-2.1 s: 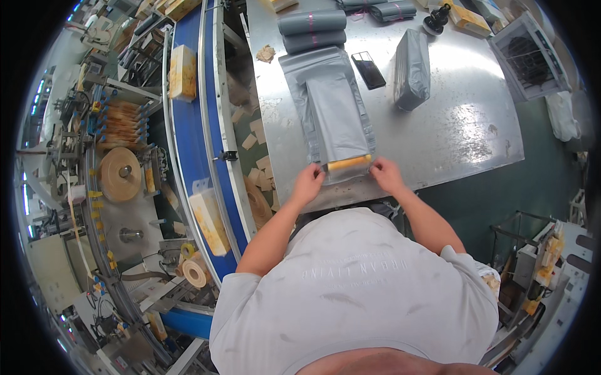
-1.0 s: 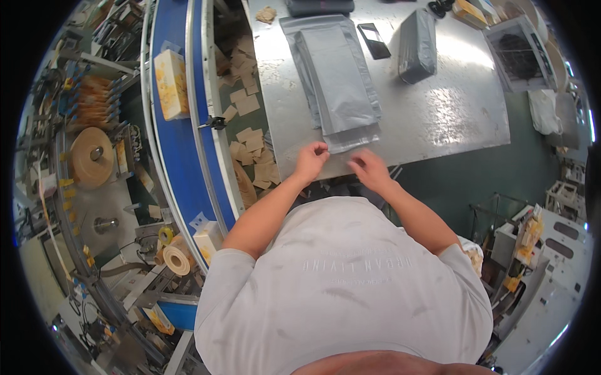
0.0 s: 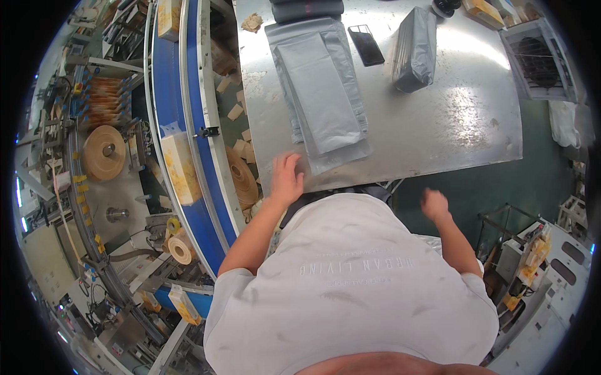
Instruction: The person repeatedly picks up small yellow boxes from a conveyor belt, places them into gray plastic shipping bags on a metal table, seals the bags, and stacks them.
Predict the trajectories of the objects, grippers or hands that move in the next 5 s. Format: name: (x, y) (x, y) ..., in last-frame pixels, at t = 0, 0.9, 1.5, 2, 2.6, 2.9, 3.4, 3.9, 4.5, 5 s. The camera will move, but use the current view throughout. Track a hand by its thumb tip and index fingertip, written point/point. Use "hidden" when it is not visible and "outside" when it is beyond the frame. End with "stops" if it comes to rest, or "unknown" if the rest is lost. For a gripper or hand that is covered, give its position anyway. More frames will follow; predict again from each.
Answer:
gray plastic shipping bag: (319, 94) (317, 75) (378, 115) (471, 130) (478, 125) (478, 125) (470, 136) (480, 144) stops
sealed gray package: (415, 49) (415, 49) (415, 49) (415, 49) (421, 39) (414, 34) stops
yellow floral box: hidden hidden hidden (201, 329) (201, 329) (201, 329) (201, 329) (170, 271) (137, 225) (333, 146)
left hand: (300, 173)/(299, 154) (300, 117)/(298, 129) (334, 169)/(338, 152) (263, 171)/(264, 169) (273, 184)/(274, 182) (266, 199)/(265, 197) (218, 235)/(207, 232) (221, 249)/(206, 246) (161, 192)/(135, 188) (320, 117)/(300, 95)
right hand: (426, 202)/(427, 197) (356, 104)/(355, 111) (411, 148)/(409, 128) (473, 166)/(487, 155) (425, 67)/(441, 52) (450, 93)/(473, 72) (477, 137)/(490, 125) (367, 186)/(362, 173) (364, 165)/(363, 154) (346, 143)/(348, 125)

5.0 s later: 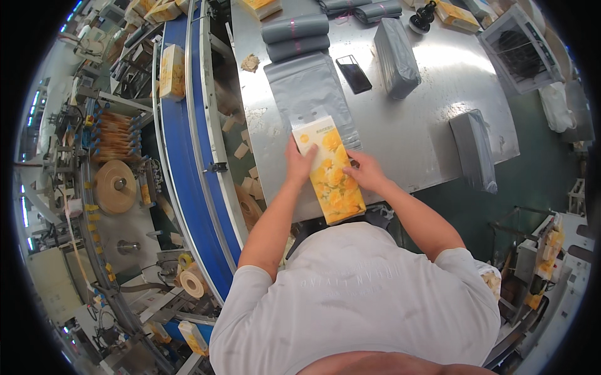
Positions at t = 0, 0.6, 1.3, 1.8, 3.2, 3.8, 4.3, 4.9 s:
yellow floral box: (330, 170) (345, 164) (332, 170) (334, 173) hidden hidden hidden hidden
gray plastic shipping bag: (308, 92) (310, 86) (313, 99) (334, 100) (322, 134) (313, 126) (311, 118) (388, 146)
left hand: (318, 147)/(299, 129) (321, 135)/(312, 121) (299, 138)/(297, 134) (308, 135)/(304, 126) (313, 202)/(313, 196) (308, 192)/(312, 186) (298, 160)/(297, 164) (342, 202)/(345, 189)
right hand: (345, 169)/(344, 151) (350, 140)/(332, 119) (348, 142)/(350, 141) (357, 152)/(356, 150) (333, 210)/(335, 207) (365, 176)/(348, 179) (342, 144)/(344, 147) (414, 180)/(423, 160)

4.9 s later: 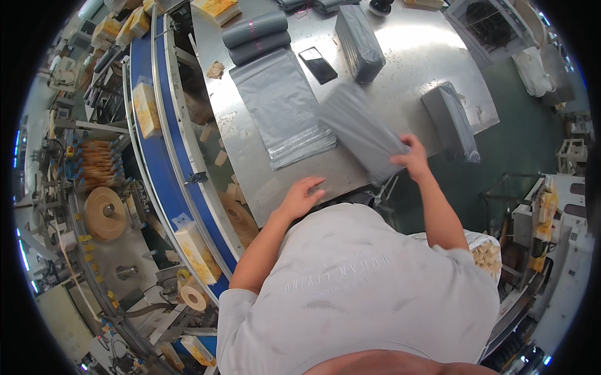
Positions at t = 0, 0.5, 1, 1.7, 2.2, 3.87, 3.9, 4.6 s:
gray plastic shipping bag: (362, 131) (429, 126) (434, 122) stops
yellow floral box: (198, 351) (198, 351) (212, 302) (161, 208) (275, 143) (304, 221) (302, 218) hidden
gray plastic shipping bag: (280, 105) (280, 105) (280, 105) (280, 105) (280, 105) (307, 151) (305, 145) (289, 116)
left hand: (322, 193)/(324, 180) (265, 199)/(262, 193) (232, 290)/(221, 295) (180, 191)/(160, 187) (276, 130)/(253, 123) (303, 212)/(299, 210) (303, 212)/(299, 211) (293, 183)/(293, 181)
right hand: (392, 161)/(399, 140) (394, 151)/(398, 138) (360, 167)/(359, 160) (320, 172)/(318, 156) (321, 162)/(313, 145) (346, 198)/(350, 198) (345, 200)/(349, 200) (293, 182)/(290, 177)

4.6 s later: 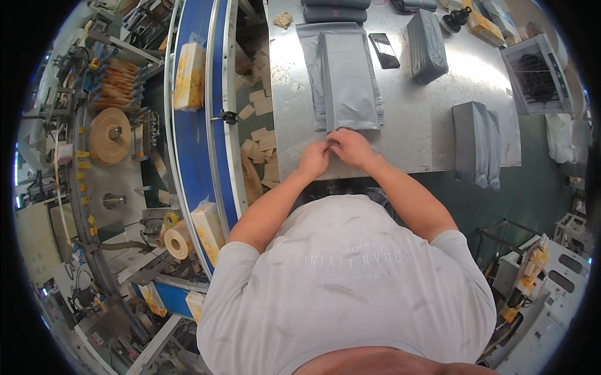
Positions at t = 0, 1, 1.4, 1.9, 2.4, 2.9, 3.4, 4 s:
gray plastic shipping bag: (348, 84) (347, 80) (342, 80) (393, 112) (456, 137) stops
yellow floral box: hidden hidden (170, 289) (170, 289) (170, 289) (170, 289) (161, 244) (297, 114)
left hand: (330, 149)/(330, 147) (328, 142)/(329, 136) (316, 109)/(313, 112) (364, 161)/(371, 149) (341, 164)/(342, 160) (215, 232)/(203, 234) (218, 234)/(206, 229) (305, 108)/(285, 94)
right hand: (333, 147)/(332, 141) (381, 137)/(375, 134) (368, 104)/(372, 107) (420, 139)/(425, 130) (416, 150)/(425, 137) (427, 148)/(438, 139) (423, 148)/(432, 139) (370, 134)/(374, 108)

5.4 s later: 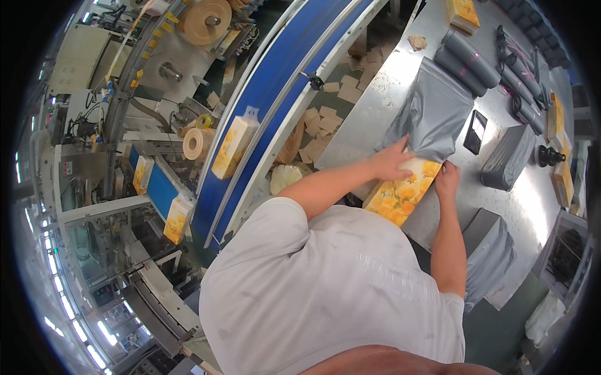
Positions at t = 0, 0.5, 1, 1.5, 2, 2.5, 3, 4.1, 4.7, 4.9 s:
yellow floral box: (404, 189) (402, 179) (411, 173) (407, 184) (410, 183) hidden hidden hidden hidden hidden
gray plastic shipping bag: (435, 112) (433, 106) (421, 107) (421, 120) (418, 115) (428, 145) (430, 143) (439, 139) (448, 155) (465, 202)
left hand: (409, 174)/(412, 151) (402, 146)/(400, 146) (365, 182)/(364, 181) (381, 152)/(383, 144) (379, 153)/(377, 151) (370, 174)/(365, 172) (370, 176)/(373, 172) (389, 152)/(383, 153) (403, 188)/(417, 168) (392, 196)/(402, 188)
right hand: (439, 165)/(441, 161) (438, 167)/(438, 163) (409, 208)/(410, 210) (430, 166)/(432, 160) (422, 172)/(424, 173) (407, 216)/(409, 216) (375, 179)/(378, 178) (430, 185)/(427, 189) (439, 184)/(442, 181) (444, 241)/(461, 241)

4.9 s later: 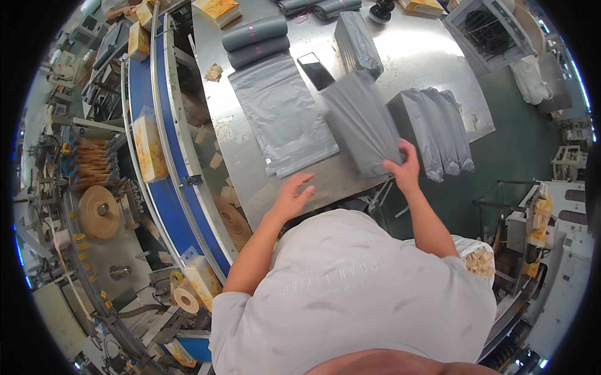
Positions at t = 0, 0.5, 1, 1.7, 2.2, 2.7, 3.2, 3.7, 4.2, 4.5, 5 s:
gray plastic shipping bag: (362, 124) (405, 138) stops
yellow floral box: (180, 353) (180, 353) (180, 353) (189, 296) (150, 223) (319, 172) (326, 166) (324, 177) (327, 217) hidden hidden
gray plastic shipping bag: (284, 114) (284, 114) (284, 114) (284, 114) (284, 114) (284, 114) (275, 99) (276, 108) (307, 163) (289, 132) (289, 131)
left hand: (312, 189)/(313, 176) (281, 204)/(280, 198) (203, 273)/(194, 273) (224, 287)/(211, 287) (170, 202)/(149, 195) (284, 144)/(266, 133) (308, 154)/(293, 139) (289, 173)/(280, 160) (299, 216)/(300, 214) (291, 193)/(286, 193) (283, 199)/(285, 199)
right hand: (386, 163)/(397, 146) (376, 158)/(388, 142) (369, 163)/(373, 144) (363, 175)/(363, 157) (332, 174)/(332, 154) (328, 167)/(324, 154) (328, 148)/(311, 128) (324, 141)/(323, 139) (348, 200)/(349, 198) (339, 191)/(341, 189) (288, 198)/(288, 193)

